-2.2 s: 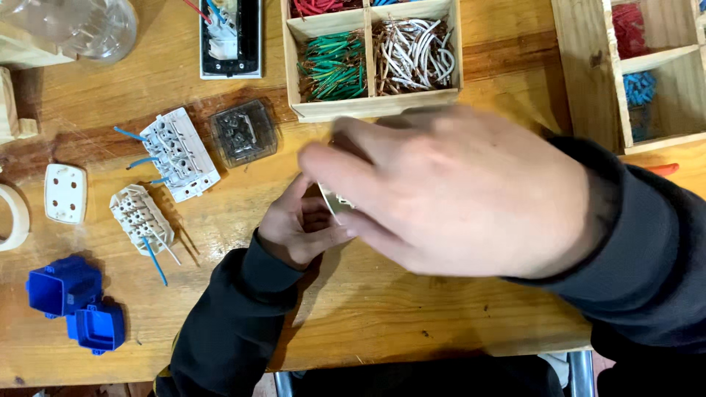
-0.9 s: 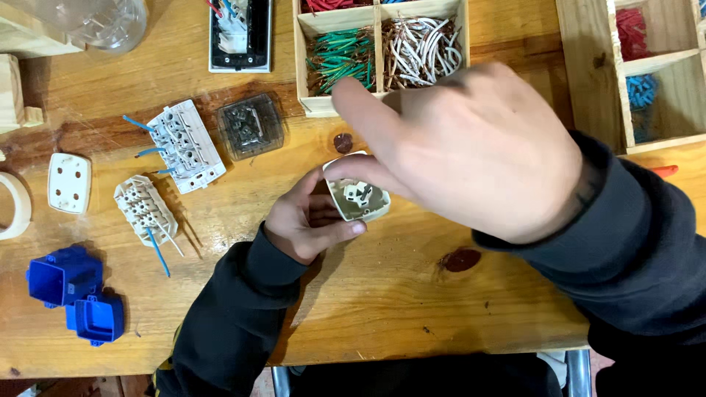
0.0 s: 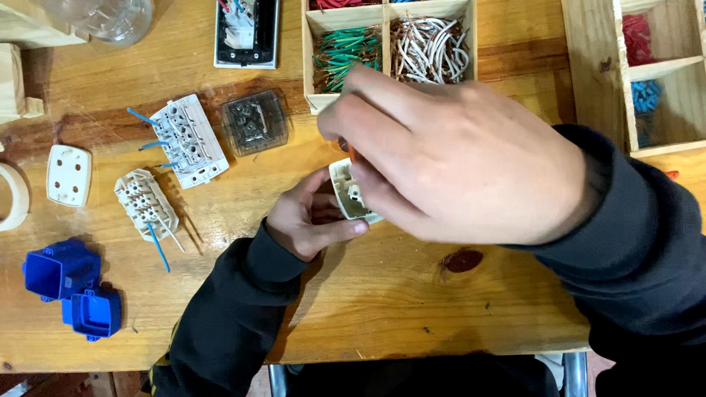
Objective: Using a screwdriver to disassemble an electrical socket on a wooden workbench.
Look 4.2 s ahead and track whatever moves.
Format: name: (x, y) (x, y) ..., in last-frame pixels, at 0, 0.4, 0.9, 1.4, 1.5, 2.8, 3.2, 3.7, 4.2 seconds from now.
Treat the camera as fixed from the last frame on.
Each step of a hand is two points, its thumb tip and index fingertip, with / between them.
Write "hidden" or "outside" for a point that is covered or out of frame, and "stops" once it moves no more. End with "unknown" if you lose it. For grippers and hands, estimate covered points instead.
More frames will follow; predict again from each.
cream electrical socket housing: (353, 192) (360, 196) (366, 190) (357, 186) (359, 190) (366, 193) (365, 215) (370, 216) (363, 213)
orange-handled screwdriver: (352, 153) (372, 177) (390, 199) hidden hidden (393, 210) (442, 218) (435, 227) (449, 232)
left hand: (363, 231)/(355, 176) (366, 233)/(357, 176) (370, 239)/(344, 159) (356, 225)/(340, 158) (367, 233)/(345, 162) (378, 241)/(352, 157) (392, 247)/(345, 200) (393, 256)/(363, 182) (388, 243)/(353, 181)
right hand: (357, 153)/(342, 128) (345, 167)/(378, 156) (400, 177)/(465, 182) (369, 211)/(359, 207) (368, 233)/(362, 170) (434, 211)/(435, 219) (456, 218)/(473, 235) (466, 230)/(448, 213) (440, 234)/(445, 262)

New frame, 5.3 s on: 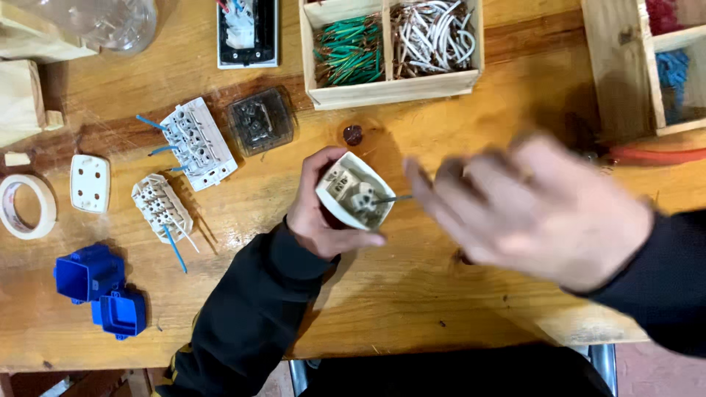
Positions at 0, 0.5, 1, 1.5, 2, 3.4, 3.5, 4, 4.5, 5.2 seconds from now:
cream electrical socket housing: (355, 193) (347, 203) (352, 206) (352, 211) (348, 177) (361, 190) (364, 190) (365, 194) (370, 199) (357, 196)
orange-handled screwdriver: (402, 198) (429, 165) (484, 191) (437, 261) (430, 149) (428, 138) (431, 172) (399, 200) (436, 205) (421, 190)
left hand: (378, 244)/(344, 153) (331, 256)/(347, 161) (348, 276)/(349, 159) (366, 273)/(340, 146) (363, 225)/(346, 149) (378, 237)/(354, 163) (375, 240)/(365, 170) (379, 244)/(367, 164) (388, 231)/(347, 173) (385, 223)/(349, 168)
right hand: (461, 183)/(415, 156) (441, 182)/(426, 155) (452, 234)/(485, 143) (400, 281)/(421, 252) (414, 165)/(408, 132) (419, 158)/(401, 129) (422, 186)/(432, 140) (391, 217)/(396, 173) (437, 233)/(476, 200) (393, 210)/(467, 178)

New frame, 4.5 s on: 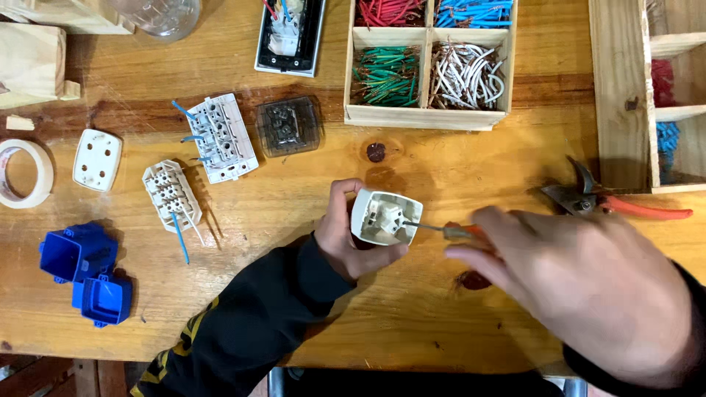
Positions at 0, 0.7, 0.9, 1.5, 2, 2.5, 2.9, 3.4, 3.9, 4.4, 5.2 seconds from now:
cream electrical socket housing: (386, 218) (375, 214) (375, 213) (373, 213) (376, 216) (329, 187) (320, 183) (327, 190) (326, 186) (341, 197) (341, 233)
orange-handled screwdriver: (459, 233) (449, 217) (428, 218) (431, 220) (446, 224) (392, 202) (391, 211) (384, 204) (383, 199) (478, 222) (410, 328)
left hand: (402, 251)/(366, 191) (399, 244)/(370, 186) (400, 246)/(369, 185) (397, 247)/(369, 186) (402, 243)/(370, 191) (353, 201)/(309, 180) (342, 189)/(305, 182) (352, 193)/(316, 188) (343, 194)/(307, 184) (356, 212)/(318, 186) (339, 258)/(327, 206)
right hand: (457, 259)/(496, 234) (419, 232)/(494, 212) (429, 234)/(464, 231) (416, 250)/(460, 214) (437, 229)/(491, 249) (403, 210)/(420, 228) (392, 201)/(393, 234) (395, 207)/(418, 239) (436, 201)/(414, 195) (460, 230)/(479, 206) (438, 384)/(431, 348)

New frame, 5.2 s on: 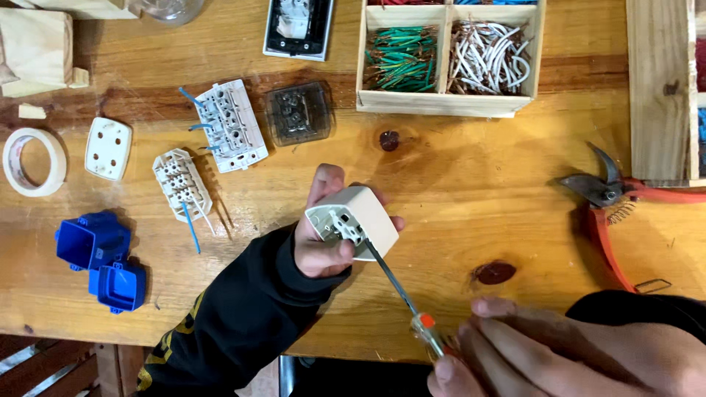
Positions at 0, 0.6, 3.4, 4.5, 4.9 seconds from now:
cream electrical socket housing: (353, 224) (358, 235) (386, 260) (395, 258) (378, 222)
orange-handled screwdriver: (425, 324) (425, 341) (473, 373) (458, 245) (444, 243)
left hand: (350, 249)/(338, 196) (355, 262)/(335, 209) (385, 254)/(404, 213) (400, 256)/(404, 212) (380, 227)/(379, 206)
right hand: (454, 383)/(448, 346) (491, 324)/(442, 376) outside/(520, 345) (434, 242)/(466, 237) (450, 254)/(525, 266)

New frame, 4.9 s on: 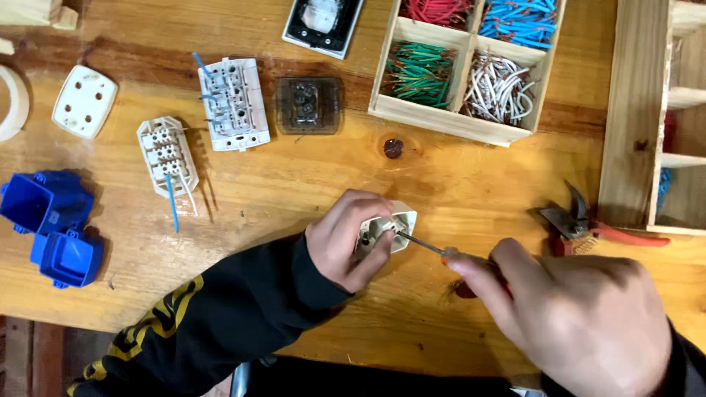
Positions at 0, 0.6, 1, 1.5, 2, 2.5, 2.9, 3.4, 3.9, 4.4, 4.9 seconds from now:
cream electrical socket housing: (387, 227) (379, 216) (380, 215) (379, 215) (378, 214) (378, 214) (370, 214) (359, 236) (366, 239) (371, 237) (375, 235)
orange-handled screwdriver: (448, 256) (430, 226) (430, 228) (418, 217) (441, 231) (429, 228) (460, 231) (486, 282) (459, 291) (447, 282) (443, 281)
left hand: (388, 233)/(390, 211) (384, 217)/(369, 187) (384, 216)/(369, 186) (382, 214)/(368, 186) (383, 214)/(369, 185) (384, 212)/(367, 184) (368, 210)/(361, 174) (352, 225)/(359, 196) (363, 227)/(368, 197) (371, 225)/(370, 188) (379, 222)/(372, 187)
right hand: (453, 267)/(522, 286) (461, 247)/(458, 245) (477, 234)/(439, 224) (417, 262)/(450, 185) (427, 260)/(456, 221) (430, 268)/(447, 237) (477, 256)/(473, 223) (497, 308)/(512, 267) (468, 308)/(477, 276) (475, 285)/(456, 278) (478, 284)/(456, 278)

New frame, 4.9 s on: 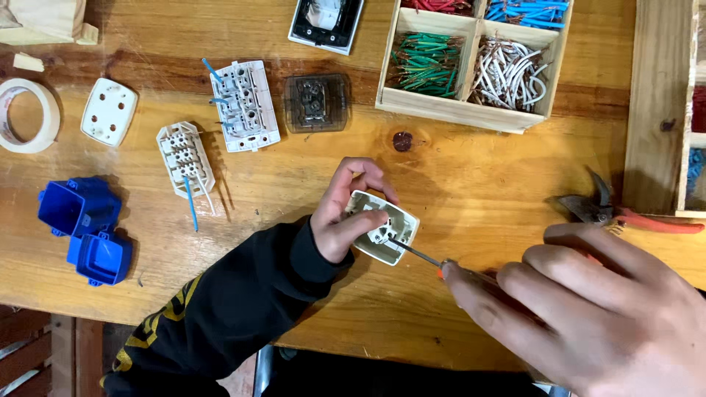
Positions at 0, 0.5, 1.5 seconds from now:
cream electrical socket housing: (382, 227) (383, 228) (447, 228)
orange-handled screwdriver: (445, 270) (458, 274) (550, 196)
left hand: (385, 214)/(378, 179) (390, 213)/(380, 182) (475, 214)/(485, 186)
right hand: (480, 272)/(458, 267) (479, 286)/(474, 268) (541, 212)/(561, 224)

